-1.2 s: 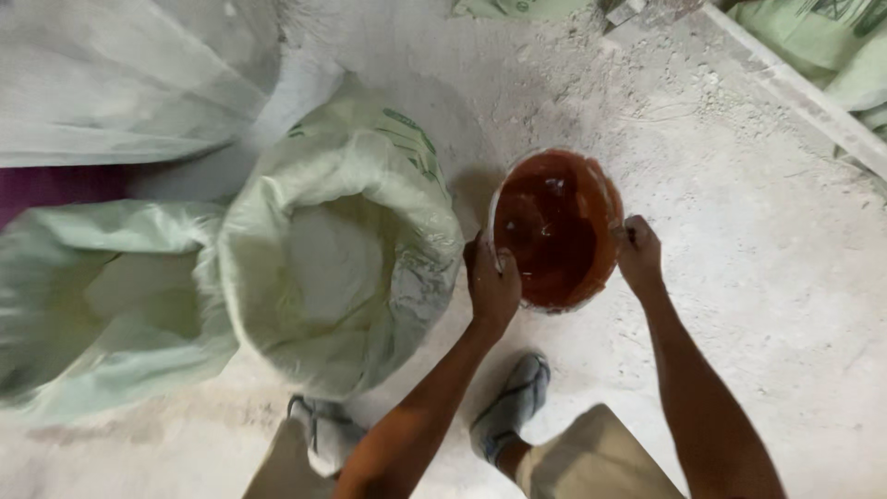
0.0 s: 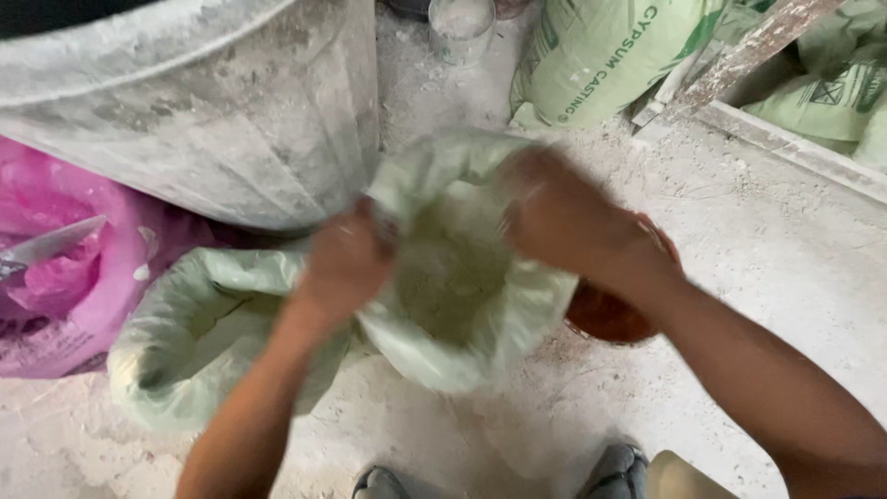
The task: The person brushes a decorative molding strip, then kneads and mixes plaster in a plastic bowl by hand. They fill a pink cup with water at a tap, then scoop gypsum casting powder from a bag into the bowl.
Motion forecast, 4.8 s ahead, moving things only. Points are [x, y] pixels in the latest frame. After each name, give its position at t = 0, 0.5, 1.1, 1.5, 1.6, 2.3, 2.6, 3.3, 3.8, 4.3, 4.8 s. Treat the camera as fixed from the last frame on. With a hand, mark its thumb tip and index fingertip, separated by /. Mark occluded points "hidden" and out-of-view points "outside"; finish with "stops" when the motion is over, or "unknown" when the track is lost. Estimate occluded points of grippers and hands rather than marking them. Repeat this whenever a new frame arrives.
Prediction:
left hand: [403, 227]/[378, 211] [414, 235]/[399, 219] [412, 218]/[399, 196] [412, 218]/[399, 194] [407, 212]/[394, 190] [447, 235]/[460, 193] [441, 216]/[458, 181] [444, 214]/[451, 174] [430, 212]/[413, 143] [418, 221]/[399, 165] [419, 208]/[402, 153]
right hand: [515, 225]/[518, 209] [450, 241]/[462, 232] [429, 269]/[445, 255] [410, 302]/[422, 288] [418, 326]/[427, 312] [421, 284]/[426, 274] [499, 256]/[498, 250] [593, 241]/[588, 244] [577, 226]/[577, 225] [398, 272]/[407, 264] [443, 316]/[434, 307]

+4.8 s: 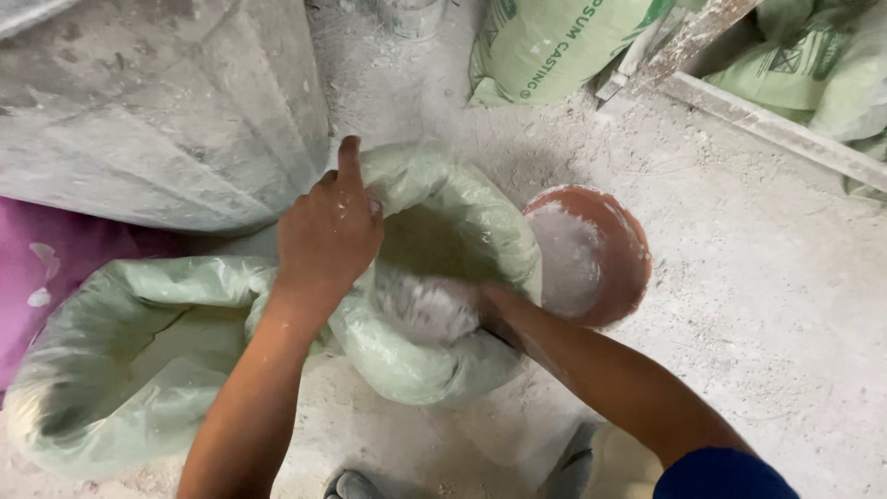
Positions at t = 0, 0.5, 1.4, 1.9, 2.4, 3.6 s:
left hand: [369, 201]/[345, 140] [432, 175]/[437, 138] [388, 194]/[398, 137] [357, 202]/[385, 153] [394, 201]/[402, 151] [349, 213]/[346, 147]
right hand: [408, 313]/[398, 303] [460, 278]/[445, 254] [490, 259]/[470, 244] [371, 292]/[373, 279] [416, 298]/[411, 286] [405, 275]/[401, 247]

